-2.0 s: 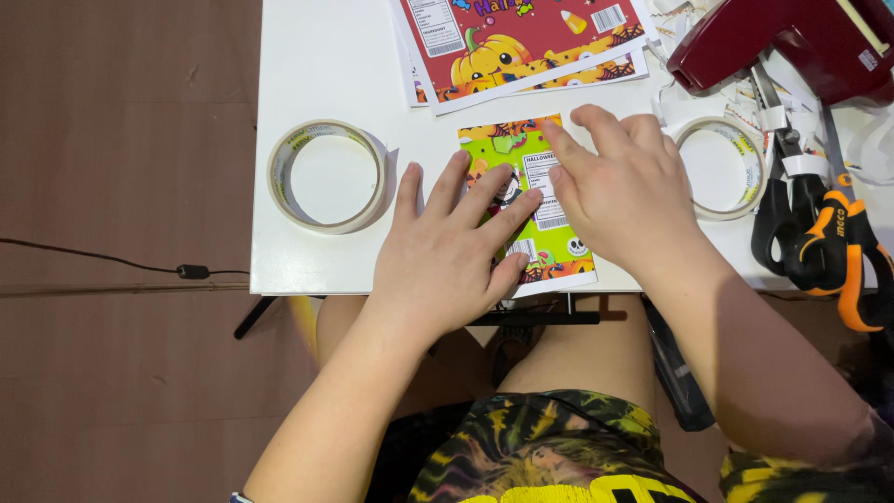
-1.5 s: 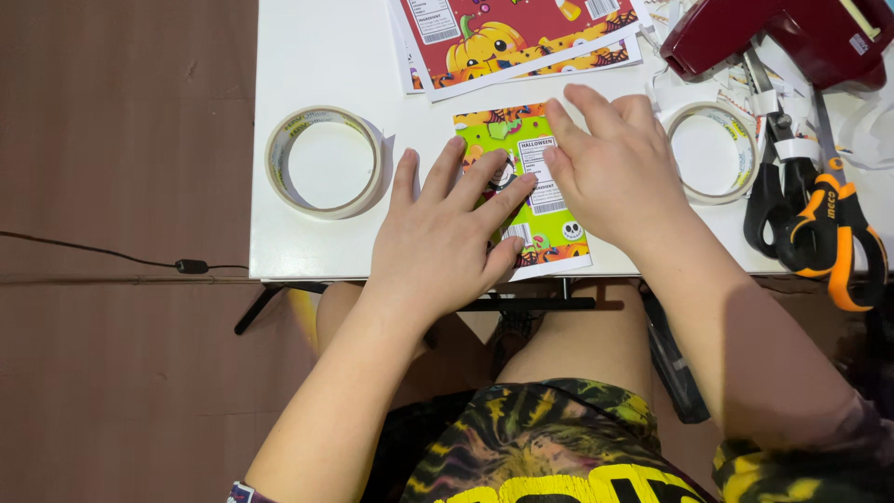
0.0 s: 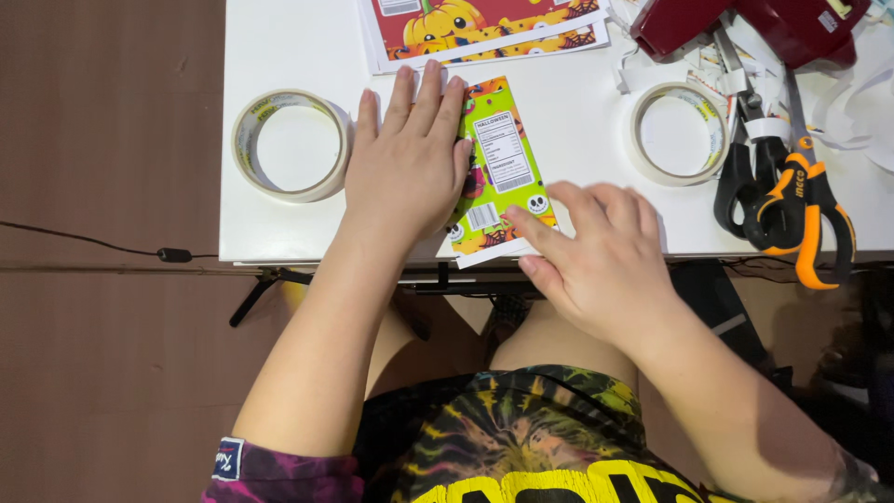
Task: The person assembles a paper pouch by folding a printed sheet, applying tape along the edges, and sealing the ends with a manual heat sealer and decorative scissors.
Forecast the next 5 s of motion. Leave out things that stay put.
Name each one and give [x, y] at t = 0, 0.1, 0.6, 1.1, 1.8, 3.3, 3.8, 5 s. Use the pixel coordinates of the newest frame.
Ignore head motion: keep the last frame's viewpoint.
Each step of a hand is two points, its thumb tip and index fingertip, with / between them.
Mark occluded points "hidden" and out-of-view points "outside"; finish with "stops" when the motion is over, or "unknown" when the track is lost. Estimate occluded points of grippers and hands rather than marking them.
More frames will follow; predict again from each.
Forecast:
green Trick or Treat paper pouch: [493, 170] [490, 172] [480, 153] [495, 152] [503, 154] [505, 315] [529, 327] [515, 335]
left hand: [468, 141]/[454, 79] [464, 145]/[450, 67] [455, 138]/[446, 69] [464, 141]/[450, 76] [476, 155]/[433, 99] [516, 361]/[524, 328] [546, 394]/[495, 288] [448, 313]/[452, 310]
right hand: [522, 260]/[513, 211] [513, 237]/[502, 191] [463, 152]/[457, 97] [515, 264]/[530, 209] [504, 254]/[532, 211] [594, 338]/[595, 289] [594, 366]/[605, 362] [554, 398]/[543, 386]

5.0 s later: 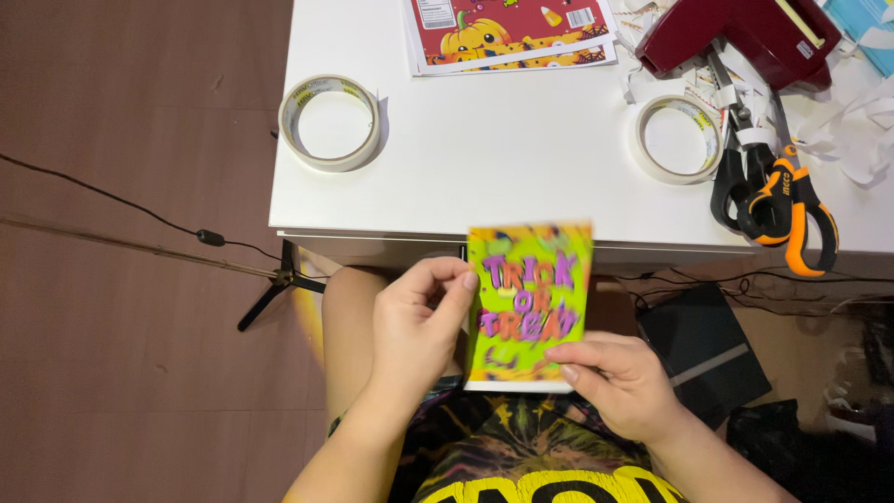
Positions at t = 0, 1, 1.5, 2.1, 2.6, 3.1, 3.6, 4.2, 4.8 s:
green Trick or Treat paper pouch: [528, 305] [598, 319] [544, 433] [532, 420] [538, 399] [536, 389] [510, 348] [514, 370] [470, 338]
left hand: [469, 278]/[472, 278] [448, 315]/[449, 310] [524, 472]/[585, 371] [514, 479]/[583, 377] [508, 465]/[573, 332] [512, 459]/[564, 323] [502, 412]/[560, 294] [505, 447]/[553, 309] [421, 349]/[407, 243]
right hand: [562, 368]/[552, 358] [669, 288]/[655, 293] [576, 442]/[579, 428] [605, 413]/[577, 398] [587, 384]/[584, 363] [604, 400]/[594, 384] [574, 386]/[595, 396] [553, 443]/[560, 420] [519, 427]/[505, 395]

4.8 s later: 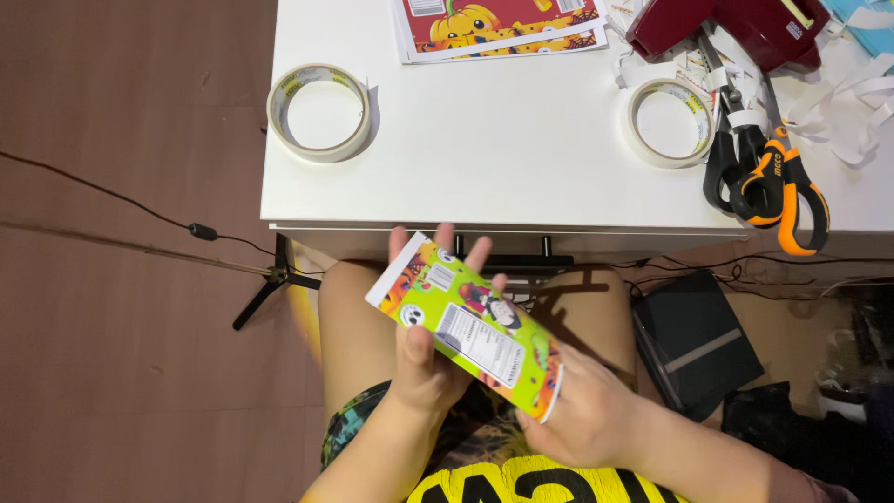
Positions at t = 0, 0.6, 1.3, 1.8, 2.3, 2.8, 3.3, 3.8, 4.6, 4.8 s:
green Trick or Treat paper pouch: [468, 326] [477, 310] [507, 309] [546, 297] [530, 326] [525, 315] [570, 285] [568, 275] [507, 173] [507, 176]
left hand: [420, 336]/[402, 233] [453, 293]/[439, 189] [488, 330]/[509, 217] [560, 370]/[559, 274] [492, 278]/[434, 192] [462, 246]/[453, 270] [471, 302]/[473, 306] [475, 279]/[457, 305] [546, 178]/[511, 120] [551, 191]/[501, 121]
right hand: [519, 413]/[504, 382] [465, 419]/[476, 344] [474, 413]/[485, 327] [489, 414]/[509, 325] [562, 439]/[514, 328] [617, 306]/[545, 296] [671, 269]/[589, 263] [691, 256]/[578, 254] [503, 207]/[498, 150] [498, 212]/[503, 146]

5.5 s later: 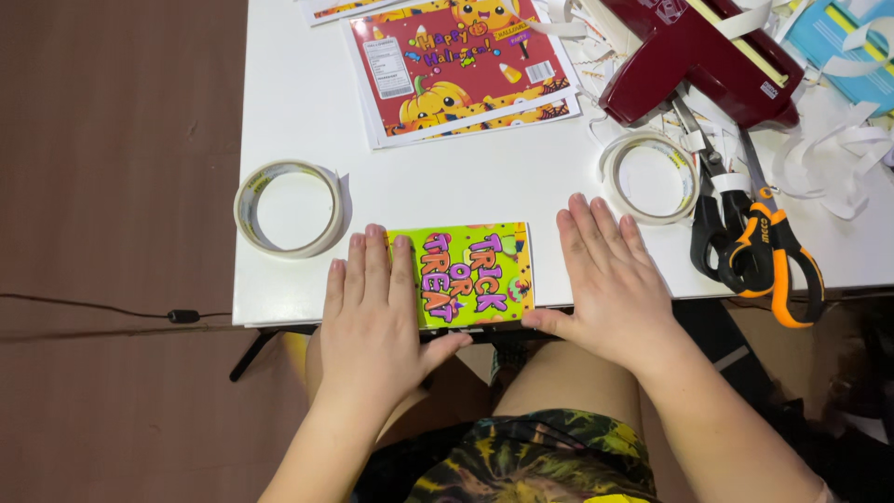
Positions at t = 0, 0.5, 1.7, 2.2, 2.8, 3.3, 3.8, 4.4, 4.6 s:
green Trick or Treat paper pouch: [454, 277] [472, 321] [374, 283] [293, 375] [247, 465] [253, 460] [200, 458] [292, 317] [306, 205]
maroon hand-held crimping sealer: [705, 53] [705, 53] [691, 36] [720, 27] [703, 8] [578, 149] [476, 251] [449, 232] [450, 233]
left hand: [468, 344]/[399, 240] [432, 359]/[423, 329] [375, 335]/[364, 301] [322, 430]/[295, 304] outside/[268, 358] outside/[287, 371] outside/[251, 356] [279, 362]/[272, 320] [301, 267]/[272, 218]
right hand: [522, 326]/[565, 215] [529, 315]/[538, 218] [637, 73]/[682, 54] [691, 42]/[709, 21] outside [690, 288]/[667, 186] [507, 349]/[534, 275] [450, 327]/[488, 253] [454, 333]/[478, 260]

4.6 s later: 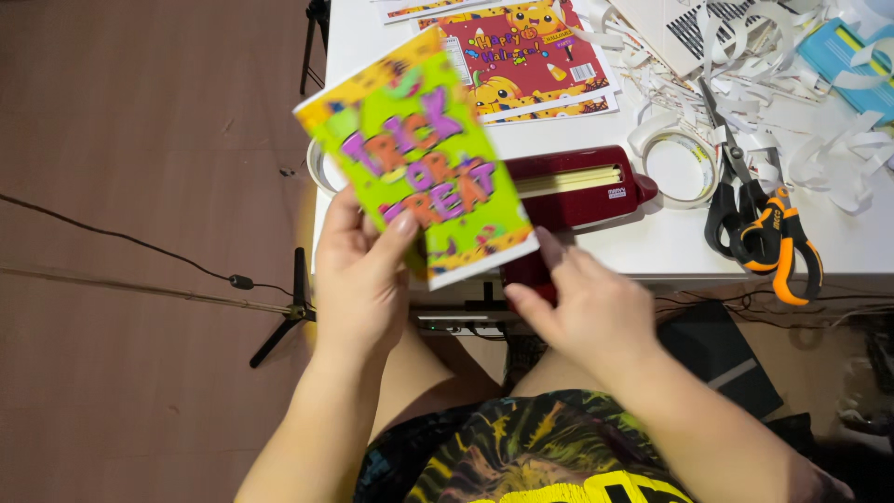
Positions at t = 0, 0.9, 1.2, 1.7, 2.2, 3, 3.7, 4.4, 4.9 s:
green Trick or Treat paper pouch: [416, 161] [553, 119] [557, 138] [539, 122] [557, 116] [557, 118] [551, 126] [549, 133] [549, 133]
maroon hand-held crimping sealer: [524, 196] [515, 198] [515, 198] [530, 200] [533, 183] [538, 180] [539, 186] [537, 193] [535, 192]
larger roll of white tape: [335, 162] [351, 142] [385, 129] [392, 121] stops
left hand: [411, 210]/[383, 172] [412, 135]/[411, 109] [439, 148]/[426, 103] [499, 261]/[462, 184] [502, 237]/[468, 189] [505, 234]/[465, 197] [504, 238]/[464, 200] stops
right hand: [511, 292]/[536, 228] [588, 142]/[596, 108] [590, 154]/[596, 118] [575, 142]/[576, 109] [589, 136]/[596, 102] [592, 144]/[597, 107] [588, 145]/[592, 118] [586, 144]/[580, 122] [583, 140]/[571, 124]

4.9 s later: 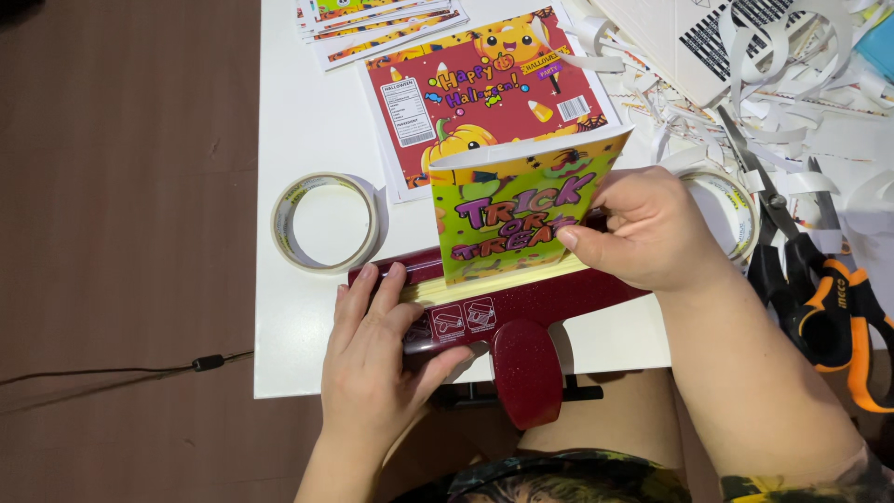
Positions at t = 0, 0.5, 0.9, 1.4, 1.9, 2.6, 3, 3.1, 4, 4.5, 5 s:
green Trick or Treat paper pouch: [520, 217] [514, 242] [515, 247] [527, 239] [504, 171] [544, 214] [549, 226] [547, 232] [548, 249] [551, 247] [553, 213]
maroon hand-held crimping sealer: [507, 288] [525, 315] [525, 315] [522, 315] [505, 272] [513, 306] stops
left hand: [468, 357]/[416, 309] [478, 291]/[449, 279] [475, 293]/[455, 298] [483, 287]/[456, 287] [468, 231]/[434, 222] [483, 256]/[441, 258] [486, 268]/[454, 265] [485, 271]/[476, 258] [486, 271]/[470, 264] [489, 275]/[473, 265] [460, 235]/[443, 212]
right hand: [562, 227]/[547, 203] [556, 237]/[549, 234] [584, 232]/[563, 201] [518, 464]/[543, 393] [488, 394]/[518, 347] [639, 369]/[668, 316] [643, 379]/[671, 322] [646, 380]/[671, 322] [649, 380]/[673, 324] [649, 382]/[669, 329] [655, 398]/[666, 334]

